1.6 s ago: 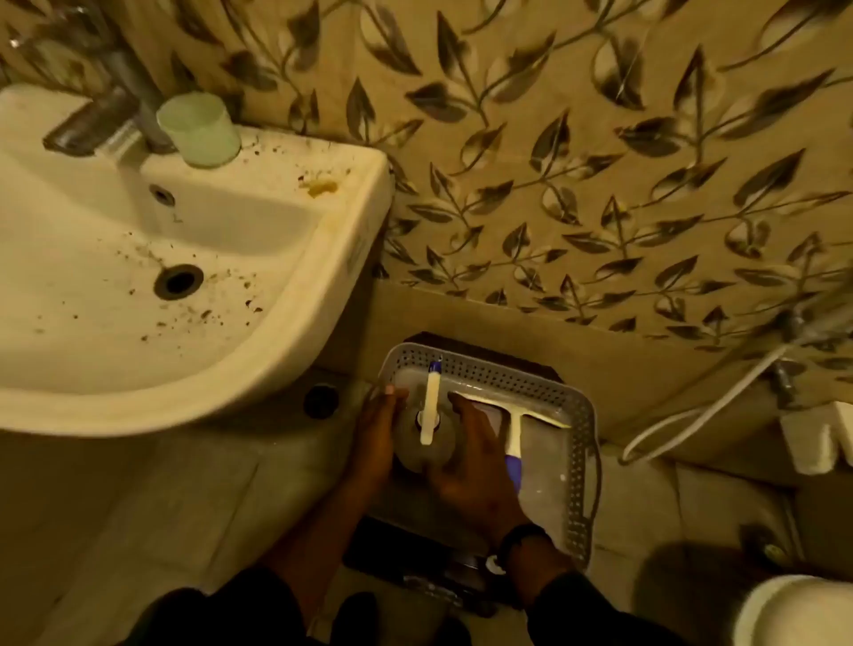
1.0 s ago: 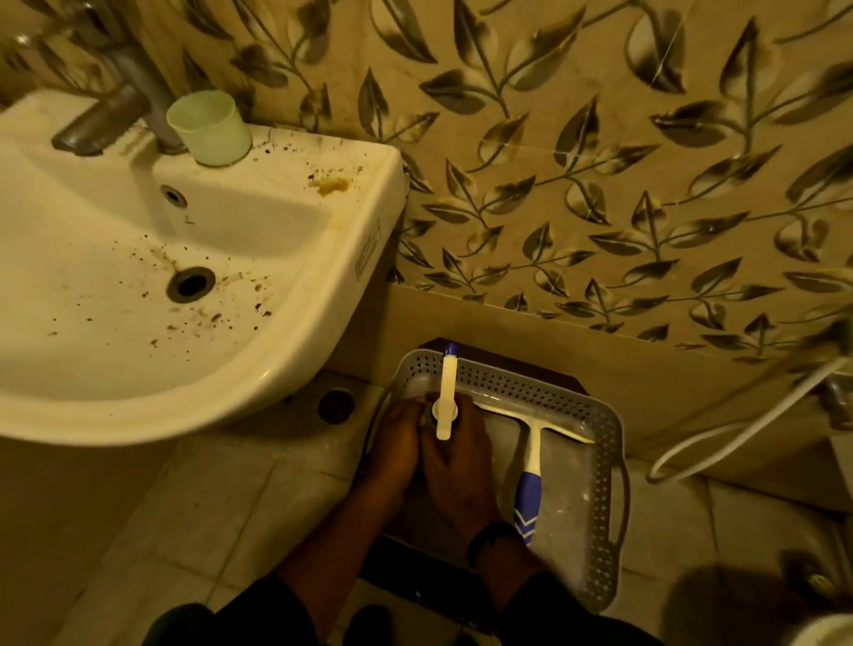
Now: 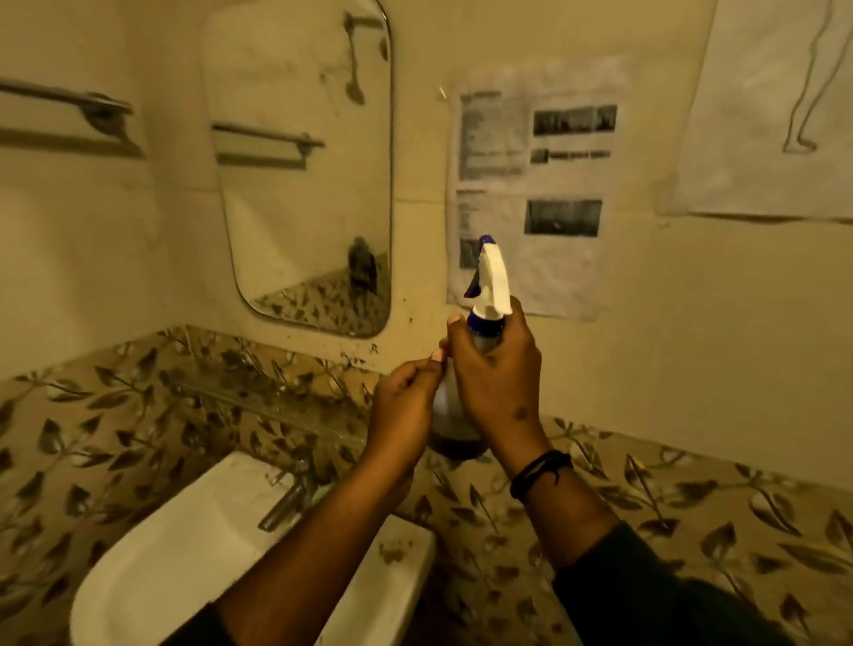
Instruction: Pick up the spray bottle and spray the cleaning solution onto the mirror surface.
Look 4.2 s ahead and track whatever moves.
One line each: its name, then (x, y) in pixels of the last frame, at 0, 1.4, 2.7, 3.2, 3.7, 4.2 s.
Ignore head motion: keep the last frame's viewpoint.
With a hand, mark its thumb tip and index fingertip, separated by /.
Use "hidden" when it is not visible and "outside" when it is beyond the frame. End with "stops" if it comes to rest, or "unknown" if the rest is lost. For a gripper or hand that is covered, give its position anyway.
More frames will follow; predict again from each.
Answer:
translucent spray bottle with white trigger head: (469, 370) (214, 155) (250, 147) (270, 146) (317, 153) (341, 157)
left hand: (433, 357)/(454, 369) (190, 84)/(193, 76) (205, 67)/(205, 61) (202, 70)/(203, 67) (205, 76)/(205, 70) (208, 76)/(211, 72)
right hand: (451, 317)/(472, 296) (193, 67)/(184, 76) (196, 51)/(225, 70) (219, 61)/(249, 71) (270, 60)/(302, 72) (291, 55)/(339, 59)

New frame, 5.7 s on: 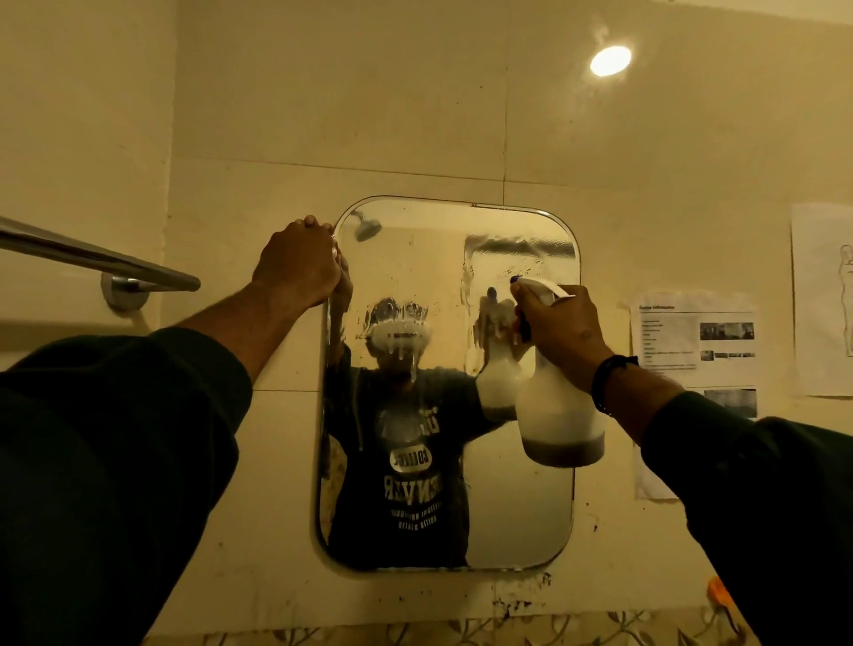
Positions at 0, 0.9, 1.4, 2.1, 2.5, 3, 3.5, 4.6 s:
translucent spray bottle with white trigger head: (556, 381) (448, 401) (461, 418) (493, 421) (524, 426) (547, 426) (564, 424) (584, 452)
right hand: (517, 281)/(513, 301) (394, 299)/(398, 320) (398, 324)/(407, 342) (440, 336)/(444, 353) (473, 334)/(477, 345) (495, 330)/(498, 342) (523, 325)/(523, 341) (542, 349)/(542, 368)

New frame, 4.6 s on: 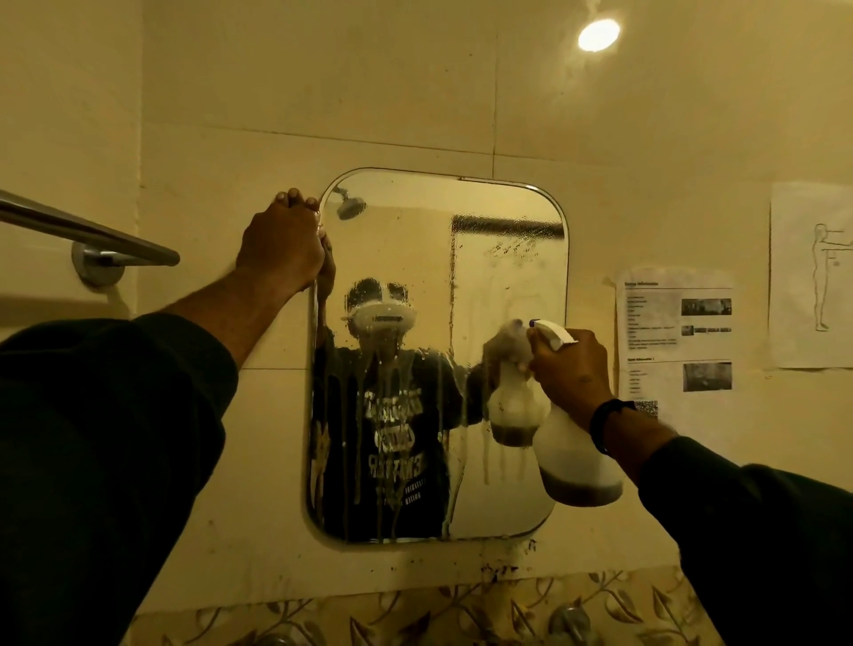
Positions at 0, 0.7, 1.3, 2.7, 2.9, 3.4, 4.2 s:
translucent spray bottle with white trigger head: (570, 424) (515, 429) (443, 435) (498, 470) (517, 472) (534, 461) (587, 481)
right hand: (531, 325)/(531, 343) (464, 333)/(462, 347) (384, 339)/(387, 350) (449, 371)/(444, 377) (462, 374)/(460, 384) (493, 360)/(489, 375) (556, 374)/(547, 389)

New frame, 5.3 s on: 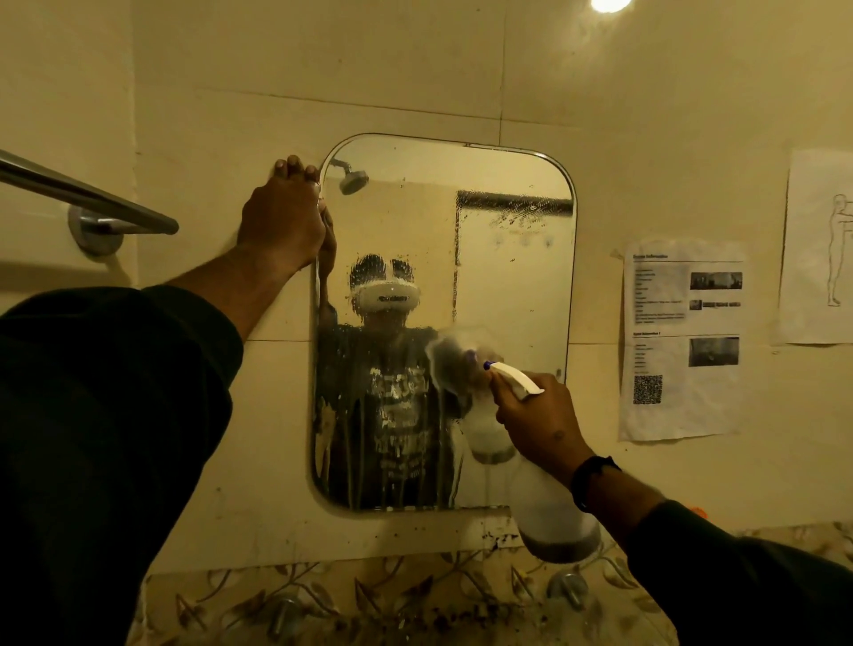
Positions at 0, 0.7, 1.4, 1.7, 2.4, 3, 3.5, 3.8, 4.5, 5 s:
translucent spray bottle with white trigger head: (544, 473) (484, 476) (443, 490) (442, 511) (494, 510) (527, 521) (540, 509) (554, 510) (563, 531) (548, 547)
right hand: (492, 372)/(488, 382) (428, 372)/(423, 388) (367, 397)/(378, 401) (369, 417)/(373, 423) (438, 414)/(437, 424) (482, 416)/(477, 423) (514, 407)/(509, 413) (528, 406)/(522, 414) (544, 417)/(533, 426) (510, 436)/(503, 444)

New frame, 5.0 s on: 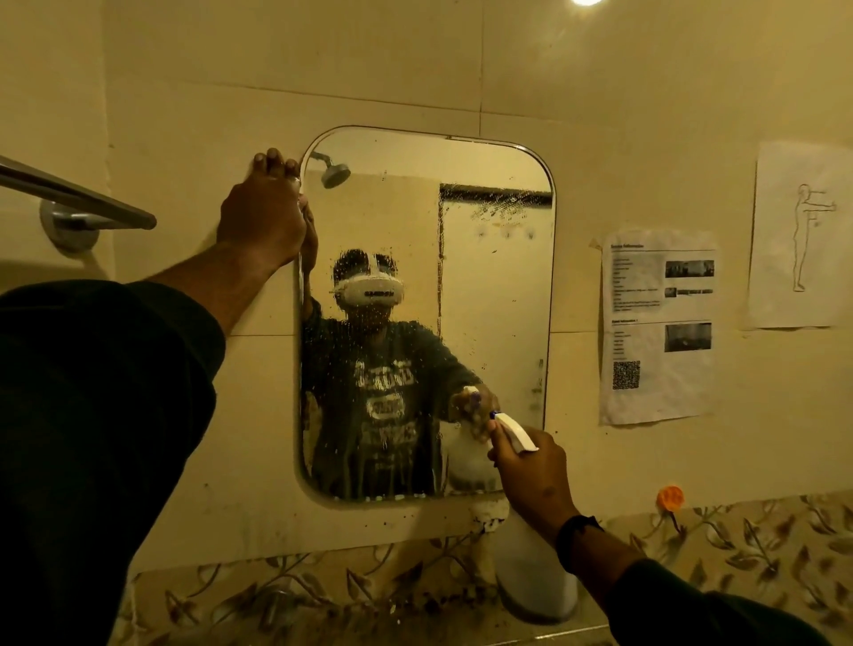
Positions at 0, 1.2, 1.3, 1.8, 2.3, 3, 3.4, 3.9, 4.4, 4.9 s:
translucent spray bottle with white trigger head: (532, 527) (456, 531) (449, 532) (424, 544) (427, 547) (444, 566) (466, 575) (493, 576) (530, 571) (573, 560)
right hand: (494, 422)/(487, 430) (411, 423)/(408, 441) (406, 423)/(400, 439) (370, 439)/(366, 454) (370, 444)/(367, 458) (368, 452)/(374, 475) (399, 449)/(399, 481) (448, 448)/(441, 481) (492, 445)/(485, 471) (533, 433)/(527, 462)

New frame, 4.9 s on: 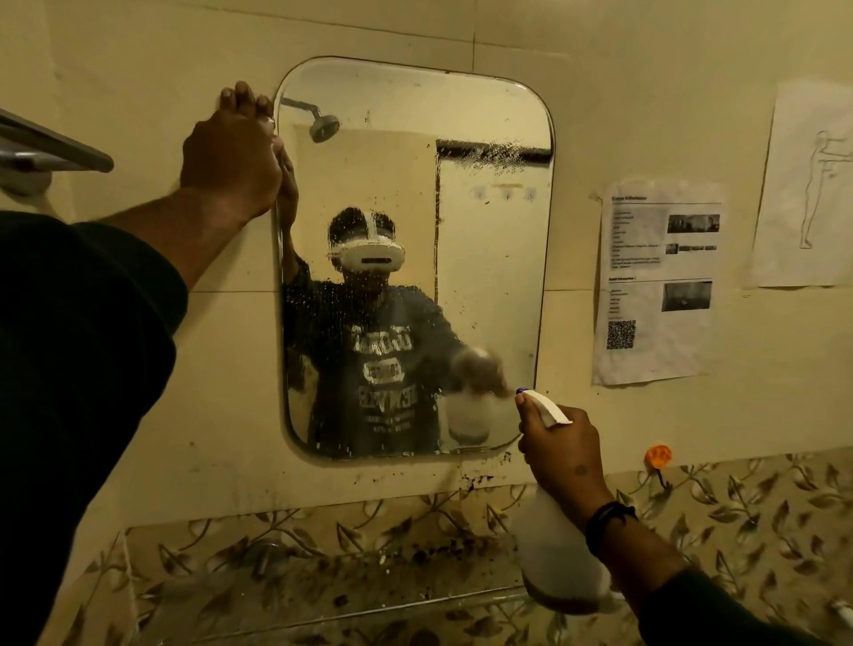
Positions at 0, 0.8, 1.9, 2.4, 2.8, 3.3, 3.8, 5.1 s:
translucent spray bottle with white trigger head: (558, 514) (598, 519) (543, 556) (515, 562) (478, 566) (425, 555) (384, 533) (420, 351)
right hand: (523, 392)/(516, 420) (564, 398)/(557, 427) (493, 436)/(493, 465) (458, 439)/(457, 468) (413, 446)/(416, 472) (368, 438)/(368, 457) (329, 421)/(328, 452) (387, 239)/(381, 259)

